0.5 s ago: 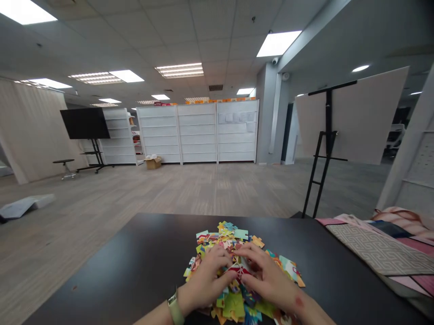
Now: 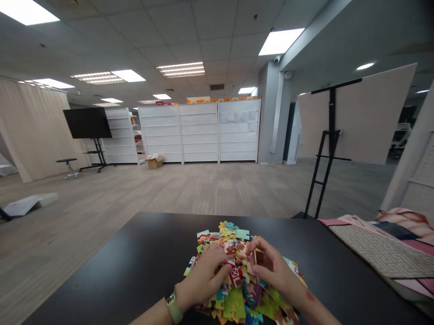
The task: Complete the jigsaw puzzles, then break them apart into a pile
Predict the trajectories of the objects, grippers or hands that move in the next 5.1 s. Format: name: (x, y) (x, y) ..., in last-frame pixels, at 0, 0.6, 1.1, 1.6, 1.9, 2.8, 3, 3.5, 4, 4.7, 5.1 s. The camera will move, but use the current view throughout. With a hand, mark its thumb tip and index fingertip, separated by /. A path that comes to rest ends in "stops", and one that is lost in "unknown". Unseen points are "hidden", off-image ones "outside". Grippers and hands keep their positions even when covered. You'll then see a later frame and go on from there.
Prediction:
pile of colorful jigsaw pieces: (237, 274) (243, 276) (239, 271) (233, 278) (235, 276) (231, 274) (232, 276) (232, 286) (236, 276) (232, 275) (236, 277)
left hand: (233, 266)/(227, 276) (238, 298)/(229, 245) (259, 319)/(261, 283) outside/(274, 287) outside/(272, 285) (278, 287)/(285, 263) (277, 277)/(289, 257) (231, 282)/(228, 236) (225, 314)/(221, 254) (232, 322)/(227, 258) outside/(239, 257)
right hand: (249, 266)/(249, 257) (273, 235)/(273, 241) (263, 238)/(265, 241) unknown

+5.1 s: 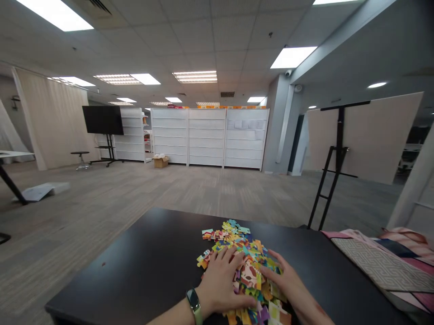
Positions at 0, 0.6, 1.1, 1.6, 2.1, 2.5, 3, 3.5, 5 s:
left hand: (260, 315)/(247, 255) (296, 321)/(277, 254) (281, 281)/(276, 243) (292, 282)/(286, 245) (317, 284)/(317, 256) (279, 249)/(274, 233) (234, 227)/(239, 221) (222, 239)/(222, 234) (243, 236)/(246, 226)
right hand: (262, 264)/(264, 250) (265, 265)/(265, 249) (265, 266)/(265, 243) (273, 267)/(270, 243) (298, 273)/(294, 249) (284, 267)/(275, 241) (251, 258)/(233, 232) (241, 306)/(229, 262) (247, 228)/(244, 224)

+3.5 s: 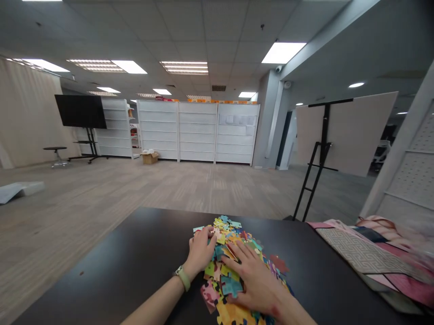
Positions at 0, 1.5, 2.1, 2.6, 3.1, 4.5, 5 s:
pile of colorful jigsaw pieces: (237, 270) (235, 262) (233, 263) (230, 262) (237, 280) (227, 270) (232, 269)
left hand: (214, 236)/(214, 231) (235, 231)/(237, 221) (237, 235)/(239, 220) (235, 223)/(236, 210) (254, 256)/(264, 238) outside/(292, 310) outside
right hand: (233, 303)/(221, 260) (239, 223)/(236, 219) (246, 224)/(241, 221) (241, 221)/(236, 232) (239, 227)/(241, 225) (220, 242)/(226, 247) (278, 253)/(274, 251)

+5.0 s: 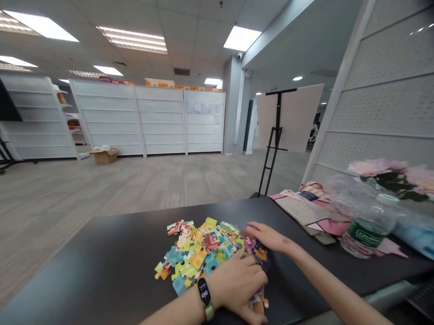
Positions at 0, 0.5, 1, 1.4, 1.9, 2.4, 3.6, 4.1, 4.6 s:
pile of colorful jigsaw pieces: (210, 255) (208, 255) (212, 262) (210, 262) (207, 261) (209, 266) (204, 263) (206, 260) (206, 268)
left hand: outside/(262, 287) (273, 317)/(254, 290) (227, 244)/(218, 247) (205, 250)/(207, 242) (187, 230)/(182, 218) (197, 236)/(192, 221) (267, 322)/(250, 274) (234, 268)/(242, 260) (212, 259)/(212, 243)
right hand: (249, 228)/(246, 227) (246, 241)/(241, 237) (247, 231)/(244, 227) (243, 223)/(240, 221) (227, 220)/(221, 214) (223, 228)/(223, 222) (227, 233)/(225, 219) (231, 224)/(230, 215) (211, 221)/(208, 216)

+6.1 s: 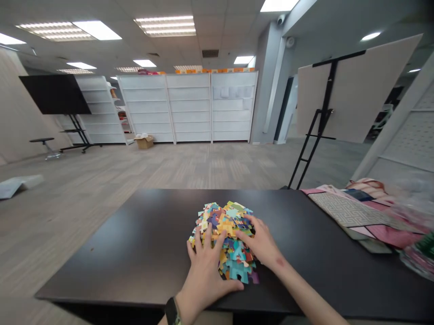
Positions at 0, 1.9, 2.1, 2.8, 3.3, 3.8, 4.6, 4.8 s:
pile of colorful jigsaw pieces: (225, 240) (228, 236) (229, 235) (235, 239) (233, 238) (232, 240) (236, 239) (236, 239)
left hand: (240, 292)/(226, 232) (232, 268)/(225, 237) (233, 265)/(230, 239) (234, 283)/(230, 245) (245, 295)/(243, 258) (233, 284)/(235, 264) (219, 276)/(226, 263) (218, 276)/(226, 262)
right hand: (240, 231)/(243, 217) (239, 273)/(231, 240) (258, 267)/(236, 241) (279, 262)/(262, 243) (286, 242)/(274, 227) (239, 231)/(226, 220) (247, 213)/(242, 205) (243, 213)/(237, 205)

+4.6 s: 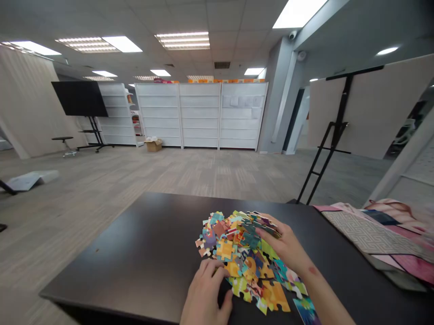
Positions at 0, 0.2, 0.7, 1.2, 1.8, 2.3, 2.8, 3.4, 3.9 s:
left hand: (222, 295)/(231, 282) (222, 295)/(231, 281) (221, 293)/(224, 272) (232, 294)/(231, 262) (229, 293)/(225, 258) (229, 296)/(226, 259) (238, 284)/(229, 243) (223, 284)/(218, 230) (237, 250)/(231, 231)
right hand: (256, 228)/(251, 218) (252, 228)/(246, 218) (234, 263)/(223, 233) (252, 230)/(245, 212) (285, 273)/(278, 247) outside/(266, 320) (279, 298)/(260, 281) (231, 266)/(229, 233) (247, 286)/(240, 248)

